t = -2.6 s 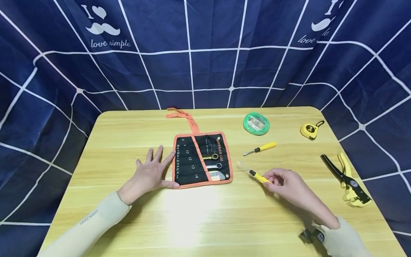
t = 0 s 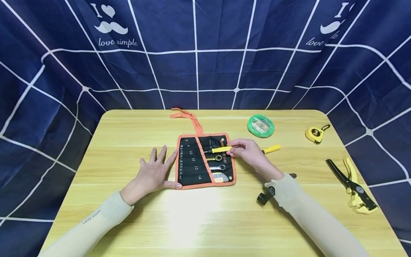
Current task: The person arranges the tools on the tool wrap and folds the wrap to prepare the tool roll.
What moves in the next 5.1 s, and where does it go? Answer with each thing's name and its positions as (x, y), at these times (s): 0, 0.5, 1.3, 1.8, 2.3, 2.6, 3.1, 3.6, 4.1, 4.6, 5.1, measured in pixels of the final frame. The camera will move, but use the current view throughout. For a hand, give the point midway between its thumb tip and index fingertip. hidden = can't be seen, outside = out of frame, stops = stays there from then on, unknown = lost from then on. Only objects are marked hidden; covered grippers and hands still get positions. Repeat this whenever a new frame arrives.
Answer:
yellow-handled screwdriver: (218, 150) (214, 150) (210, 151) stops
right hand: (235, 148) (230, 148) (225, 148) (223, 150) (221, 149) (221, 148) (233, 144) (261, 140) (281, 142) (283, 147) (282, 152)

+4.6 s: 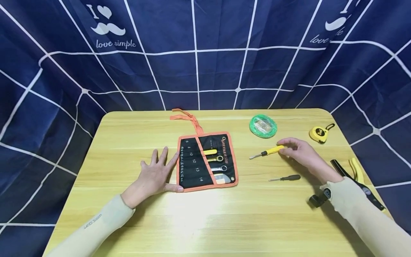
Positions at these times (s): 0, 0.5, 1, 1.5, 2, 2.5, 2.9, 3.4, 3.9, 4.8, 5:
yellow-handled screwdriver: (268, 152) (266, 149) (264, 144) (251, 139) (231, 141) (222, 145) (219, 145) (213, 146) (212, 144) (208, 146) (207, 146)
right hand: (286, 148) (285, 153) (287, 144) (274, 140) (253, 138) (245, 139) (240, 140) (233, 142) (229, 141) (223, 145) (222, 146)

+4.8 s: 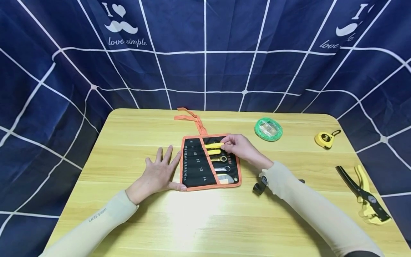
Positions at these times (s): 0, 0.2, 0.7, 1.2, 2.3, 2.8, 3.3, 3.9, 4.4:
right hand: (227, 146) (227, 146) (226, 145) (226, 144) (223, 144) (222, 145) (223, 144) (243, 144) (274, 147)

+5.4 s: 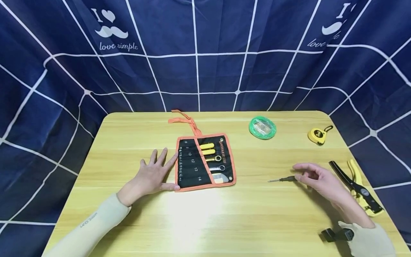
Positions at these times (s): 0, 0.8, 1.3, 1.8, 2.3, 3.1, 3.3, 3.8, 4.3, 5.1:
small black screwdriver: (284, 179) (279, 174) (273, 152) (262, 136) (241, 137) (218, 139) (214, 140) (210, 140) (207, 140) (203, 141)
right hand: (302, 173) (295, 175) (289, 155) (282, 138) (261, 136) (234, 138) (230, 138) (224, 138) (218, 140) (211, 139)

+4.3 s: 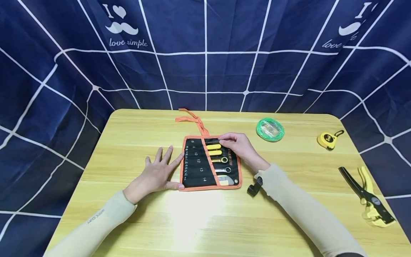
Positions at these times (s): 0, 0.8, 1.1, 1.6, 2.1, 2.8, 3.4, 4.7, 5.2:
right hand: (224, 140) (218, 139) (225, 140) (239, 158) (243, 184) (245, 179) (241, 171) (231, 168) (231, 168)

